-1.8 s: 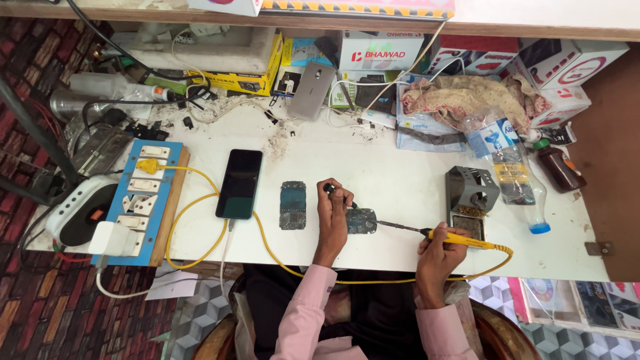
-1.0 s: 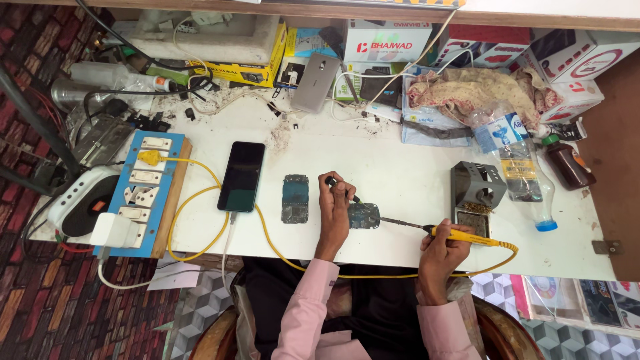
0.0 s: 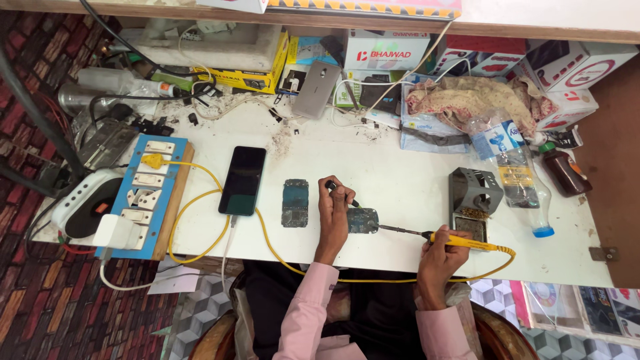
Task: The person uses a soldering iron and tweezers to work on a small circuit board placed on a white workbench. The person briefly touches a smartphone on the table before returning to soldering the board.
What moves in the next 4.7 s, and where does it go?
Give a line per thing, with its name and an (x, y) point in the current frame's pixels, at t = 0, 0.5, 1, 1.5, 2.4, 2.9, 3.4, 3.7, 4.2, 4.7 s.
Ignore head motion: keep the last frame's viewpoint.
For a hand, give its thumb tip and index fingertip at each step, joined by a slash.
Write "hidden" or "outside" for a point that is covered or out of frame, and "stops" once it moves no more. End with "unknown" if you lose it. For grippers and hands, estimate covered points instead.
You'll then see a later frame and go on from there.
right hand: (443, 226)/(444, 235) (445, 226)/(443, 235) (447, 226)/(445, 235) (442, 225)/(443, 233) (447, 228)/(446, 235) (447, 229)/(444, 238) (450, 226)/(446, 238) (456, 219)/(452, 229) (452, 224)/(453, 230) (446, 222)/(447, 228)

